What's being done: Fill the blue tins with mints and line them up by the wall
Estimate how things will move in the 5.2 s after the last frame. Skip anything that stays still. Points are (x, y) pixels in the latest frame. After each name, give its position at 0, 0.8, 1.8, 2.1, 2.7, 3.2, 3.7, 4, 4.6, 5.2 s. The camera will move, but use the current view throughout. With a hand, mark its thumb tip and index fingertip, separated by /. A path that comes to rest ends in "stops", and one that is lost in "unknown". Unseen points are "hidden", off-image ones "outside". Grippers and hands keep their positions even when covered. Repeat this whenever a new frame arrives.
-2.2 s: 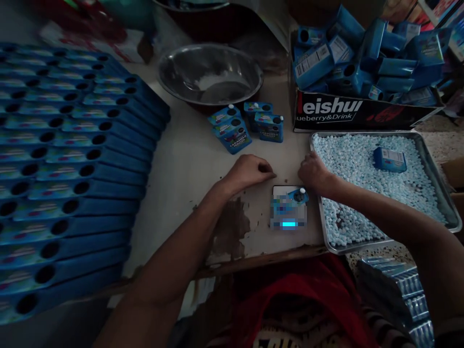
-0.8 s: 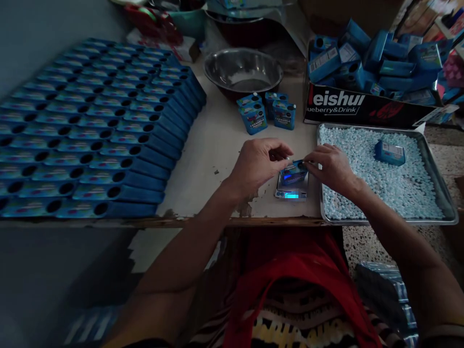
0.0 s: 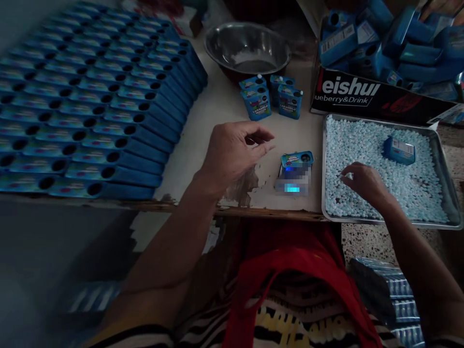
blue mint tin: (297, 162) (290, 152) (181, 37) (186, 44) hidden hidden hidden hidden hidden hidden
blue mint tin: (257, 103) (257, 103) (274, 127) (290, 153) (293, 162) stops
left hand: (273, 144)/(273, 140) (285, 155)/(291, 145) (188, 27)/(184, 33) (190, 26)/(184, 27) (248, 57)/(242, 62) (244, 99)/(242, 92) (254, 131)/(254, 120) (279, 168)/(281, 137) (262, 166)/(264, 147) (263, 165)/(266, 145)
right hand: (342, 177)/(340, 177) (310, 120)/(314, 116) (280, 126)/(282, 133) (297, 153)/(298, 165) (355, 174)/(357, 171) (344, 167)/(350, 149) (368, 158)/(370, 165) (347, 167)/(349, 167) (305, 160)/(299, 159) (297, 165)/(299, 151)

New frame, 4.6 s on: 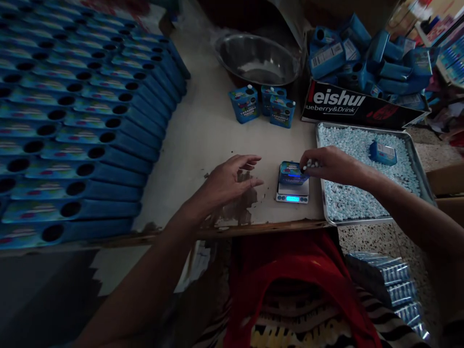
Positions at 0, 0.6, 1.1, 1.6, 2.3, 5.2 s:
blue mint tin: (245, 104) (245, 104) (245, 104) (245, 104) (245, 104) (250, 118)
left hand: (263, 181)/(261, 160) (265, 179)/(263, 158) (266, 178)/(264, 159) (265, 171)/(260, 157) (280, 179)/(276, 153) unknown
right hand: (306, 171)/(299, 170) (299, 176)/(299, 162) (290, 174)/(296, 168) (356, 155)/(364, 151) (297, 161)/(302, 160) (262, 117)/(261, 118)

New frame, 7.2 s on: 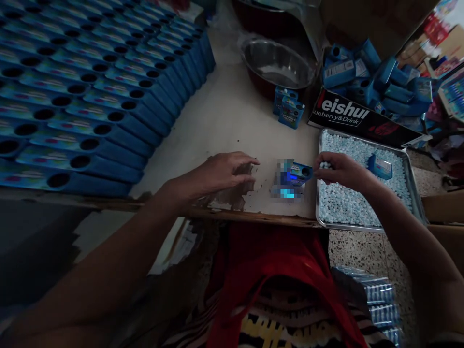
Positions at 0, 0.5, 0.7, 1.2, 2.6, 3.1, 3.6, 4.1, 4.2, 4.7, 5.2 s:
left hand: (255, 177)/(260, 165) (244, 177)/(252, 158) (244, 175)/(250, 157) (264, 169)/(266, 155) (260, 175)/(264, 160) (291, 162)/(290, 159) (297, 168)/(298, 166) (299, 158)/(296, 158) (285, 156)/(281, 156) (260, 157)/(259, 155) (275, 160)/(272, 159)
right hand: (313, 174)/(314, 173) (306, 175)/(301, 170) (311, 166)/(313, 165) (334, 170)/(332, 168) (309, 166)/(297, 167) (345, 200)/(350, 182) (344, 182)/(344, 180) (319, 174)/(315, 177) (315, 170)/(308, 177) (314, 162)/(303, 165) (331, 191)/(328, 181)

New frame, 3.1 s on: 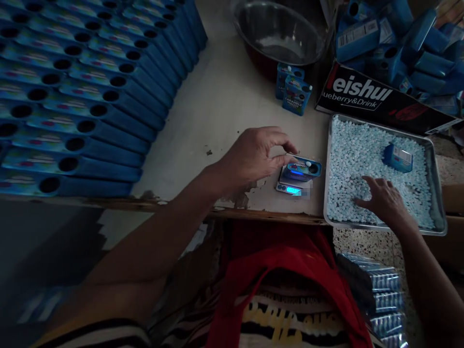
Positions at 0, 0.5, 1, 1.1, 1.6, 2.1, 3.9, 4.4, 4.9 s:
blue mint tin: (302, 169) (302, 171) (302, 170) (302, 170) (302, 170) (302, 170) outside outside (135, 184)
left hand: (296, 158)/(295, 155) (303, 164)/(305, 162) (305, 154)/(302, 153) (289, 153)/(285, 152) (260, 154)/(260, 151) (278, 158)/(274, 155) outside outside (96, 195)/(138, 176)
right hand: (355, 195)/(361, 176) (356, 177)/(355, 175) (329, 172)/(324, 175) (324, 168)/(315, 175) (323, 158)/(310, 161) (340, 186)/(337, 174) unknown

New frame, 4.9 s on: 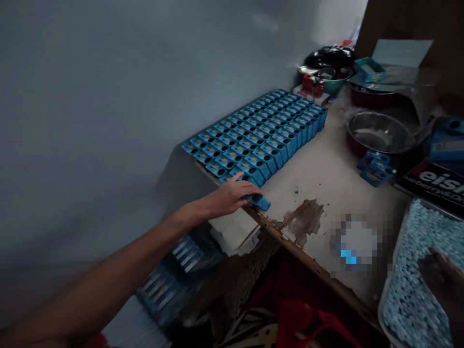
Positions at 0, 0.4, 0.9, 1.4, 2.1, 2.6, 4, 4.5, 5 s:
blue mint tin: (375, 172) (375, 172) (367, 177) (362, 232) (367, 238) (367, 238) (401, 237) (395, 240) (280, 180)
left hand: (241, 201)/(259, 197) (346, 191)/(344, 169) (374, 184)/(362, 163) (367, 242)/(352, 212) (327, 208)/(323, 195) (332, 195)/(333, 186) (384, 239)/(406, 246) (383, 233)/(397, 233) (281, 185)/(288, 167)
right hand: (429, 250)/(428, 256) (444, 258)/(445, 251) (430, 260)/(437, 251) (424, 244)/(412, 242) (403, 255)/(407, 253) (389, 243)/(397, 240) (411, 250)/(413, 248) (406, 246)/(407, 243) (427, 259)/(421, 245)

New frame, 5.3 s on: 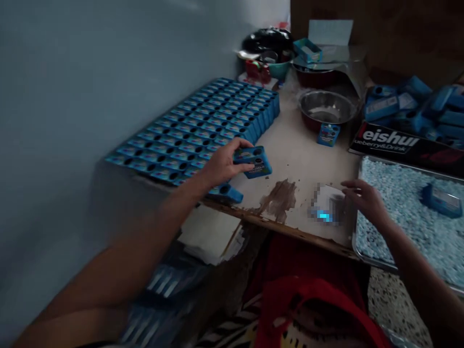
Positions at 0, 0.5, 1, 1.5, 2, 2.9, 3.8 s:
blue mint tin: (253, 161) (334, 195) (334, 195) (334, 195) (338, 196) (239, 180) hidden
blue mint tin: (328, 134) (328, 134) (329, 136) (358, 152) (369, 177) (335, 195) (335, 195)
left hand: (256, 166)/(254, 150) (326, 199)/(340, 189) (291, 191)/(294, 182) (315, 187)/(316, 174) (331, 203)/(340, 186) (243, 175)/(242, 171) (271, 193)/(268, 184)
right hand: (344, 190)/(341, 186) (356, 181)/(353, 178) (332, 136)/(335, 126) (356, 154)/(362, 143) (371, 182)/(378, 168) (352, 210)/(351, 211) (381, 233)/(376, 217)

